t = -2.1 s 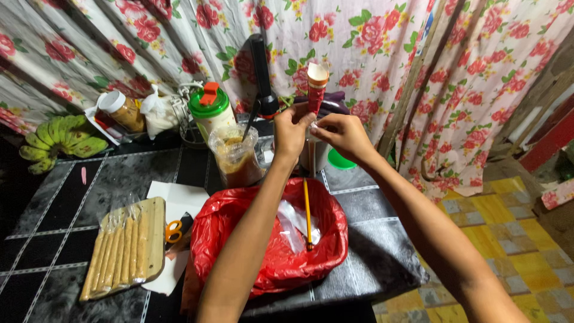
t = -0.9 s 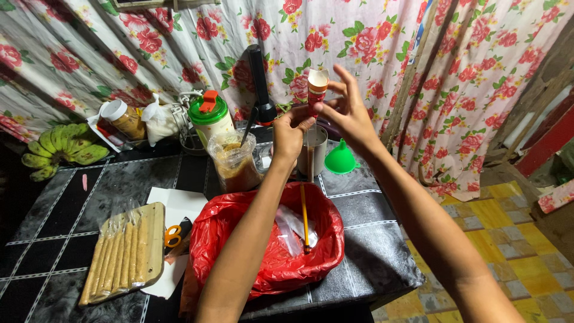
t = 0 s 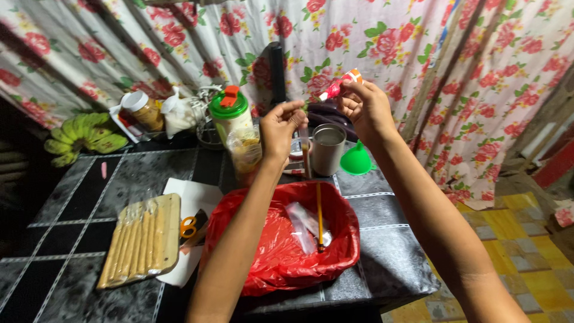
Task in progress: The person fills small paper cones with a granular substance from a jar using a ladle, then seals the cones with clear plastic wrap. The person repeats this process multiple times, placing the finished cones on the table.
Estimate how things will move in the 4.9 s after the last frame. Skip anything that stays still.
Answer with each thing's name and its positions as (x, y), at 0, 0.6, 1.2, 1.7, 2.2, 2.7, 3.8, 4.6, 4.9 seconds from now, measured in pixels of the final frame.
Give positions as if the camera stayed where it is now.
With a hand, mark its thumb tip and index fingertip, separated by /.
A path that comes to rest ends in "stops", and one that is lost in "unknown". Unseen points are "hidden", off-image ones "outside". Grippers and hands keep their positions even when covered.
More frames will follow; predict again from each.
red paper cone funnel: (340, 86) (272, 110) (262, 126) (252, 142) hidden hidden hidden hidden hidden
filled clear plastic tube: (306, 154) (222, 161) (221, 158) (267, 145) (270, 157) (342, 176) (322, 112) (297, 161) (294, 168)
left hand: (303, 112)/(301, 102) (216, 101)/(204, 84) (220, 100)/(210, 84) (253, 124)/(256, 107) (272, 123)/(276, 116) (314, 118)/(319, 114) (307, 91)/(314, 88) (289, 147)/(289, 134) (290, 147)/(288, 141)
right hand: (348, 83)/(350, 80) (267, 119)/(279, 100) (232, 135)/(235, 118) (257, 105)/(253, 103) (294, 93)/(289, 98) (319, 123)/(309, 136) (317, 102)/(307, 101) (298, 139)/(296, 148) (300, 143)/(299, 151)

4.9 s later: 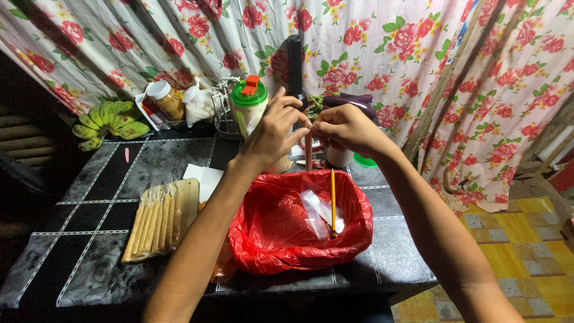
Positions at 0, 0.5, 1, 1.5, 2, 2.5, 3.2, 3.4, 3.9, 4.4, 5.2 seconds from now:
filled clear plastic tube: (309, 151) (313, 157) (310, 152) (306, 165) (298, 170) (293, 159) (293, 162) (287, 160) (268, 179) (187, 210) (171, 196)
left hand: (305, 131)/(304, 124) (309, 136)/(305, 127) (305, 123)/(305, 119) (303, 128)/(302, 122) (298, 134)/(300, 128) (297, 129)/(303, 128) (290, 112)/(294, 110) (289, 118)/(295, 116) (266, 128)/(264, 127) (192, 174)/(201, 169) (165, 179)/(170, 183)
right hand: (315, 126)/(313, 135) (318, 128)/(316, 127) (313, 126)/(310, 125) (313, 127)/(311, 119) (305, 110)/(307, 111) (303, 101)/(306, 98) (289, 144)/(282, 142) (295, 132)/(285, 130) (269, 145)/(260, 150) (174, 142)/(181, 150) (183, 200)/(186, 204)

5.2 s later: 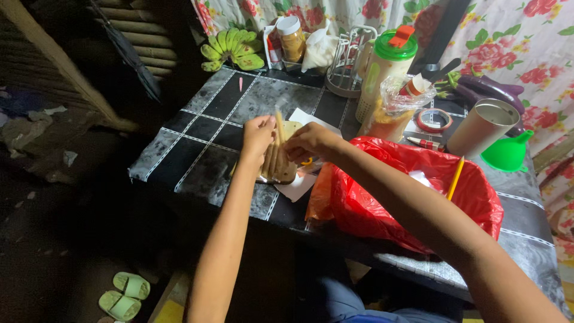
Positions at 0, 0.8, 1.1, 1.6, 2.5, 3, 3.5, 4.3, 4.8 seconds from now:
filled clear plastic tube: (282, 136) (287, 150) stops
empty clear plastic sleeve: hidden hidden hidden hidden hidden hidden hidden (428, 171) (427, 157)
left hand: (273, 120)/(276, 125) (251, 156)/(245, 146) (248, 158)/(246, 146) (255, 184)/(251, 151) (275, 182)/(274, 166) (284, 173)/(281, 158) (381, 165)/(387, 153) (434, 181)/(432, 169) (421, 158)/(419, 161)
right hand: (287, 144)/(287, 149) (287, 159)/(287, 159) (287, 159)/(288, 158) (289, 155)/(286, 144) (287, 153)/(282, 142) (315, 140)/(313, 128) (409, 154)/(408, 144) (432, 174)/(437, 163) (467, 157)/(456, 150)

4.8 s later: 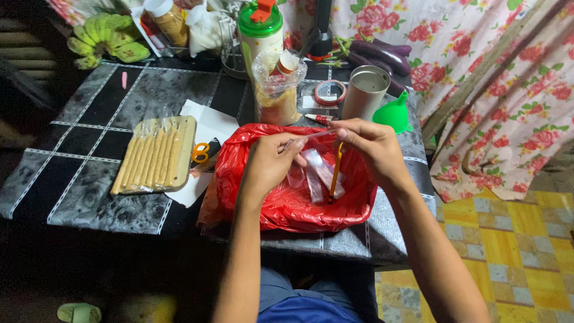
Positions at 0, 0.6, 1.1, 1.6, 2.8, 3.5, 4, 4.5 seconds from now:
empty clear plastic sleeve: (309, 138) (298, 136) (302, 129) (307, 128) (304, 136) (297, 139) (302, 137) (303, 139)
left hand: (303, 141)/(306, 143) (295, 136)/(287, 120) (295, 127)/(295, 126) (302, 128)/(301, 126) (303, 135)/(303, 132) (300, 134)/(302, 133) stops
right hand: (342, 134)/(335, 127) (310, 139)/(314, 138) (314, 130)/(311, 127) (313, 128)/(311, 125) (307, 138)/(309, 127) stops

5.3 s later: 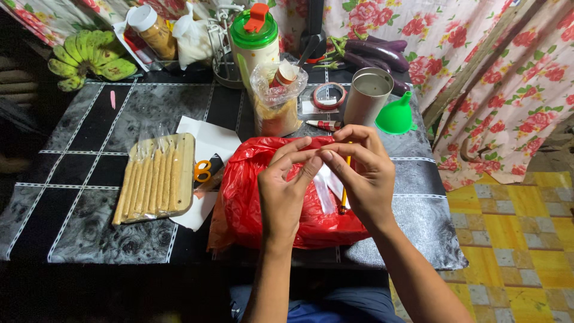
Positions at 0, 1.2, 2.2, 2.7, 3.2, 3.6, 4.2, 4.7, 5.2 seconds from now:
yellow pencil: (345, 181) (359, 150) (371, 134) (378, 139) (379, 141) (382, 143) (388, 145) (388, 148) (388, 142)
right hand: (325, 159)/(325, 148) (364, 141)/(364, 145) (383, 129)/(375, 125) (354, 146)/(348, 142) (342, 157)/(338, 149) (345, 153)/(340, 148) (348, 155)/(341, 151) (346, 158)/(339, 153) (350, 155)/(342, 153)

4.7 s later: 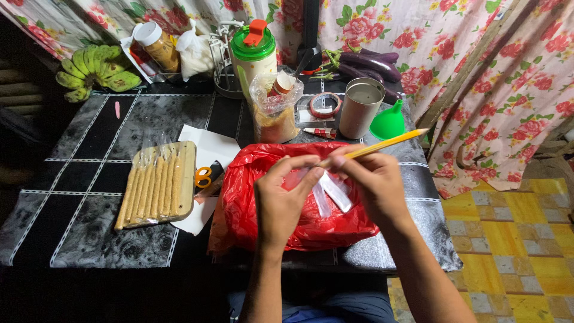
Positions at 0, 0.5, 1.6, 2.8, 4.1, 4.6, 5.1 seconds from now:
right hand: (341, 159)/(334, 155) (344, 156)/(337, 154) (346, 156)/(339, 153) (349, 151)/(342, 149) (347, 152)/(339, 151) (342, 154)/(336, 151) (340, 158)/(333, 157)

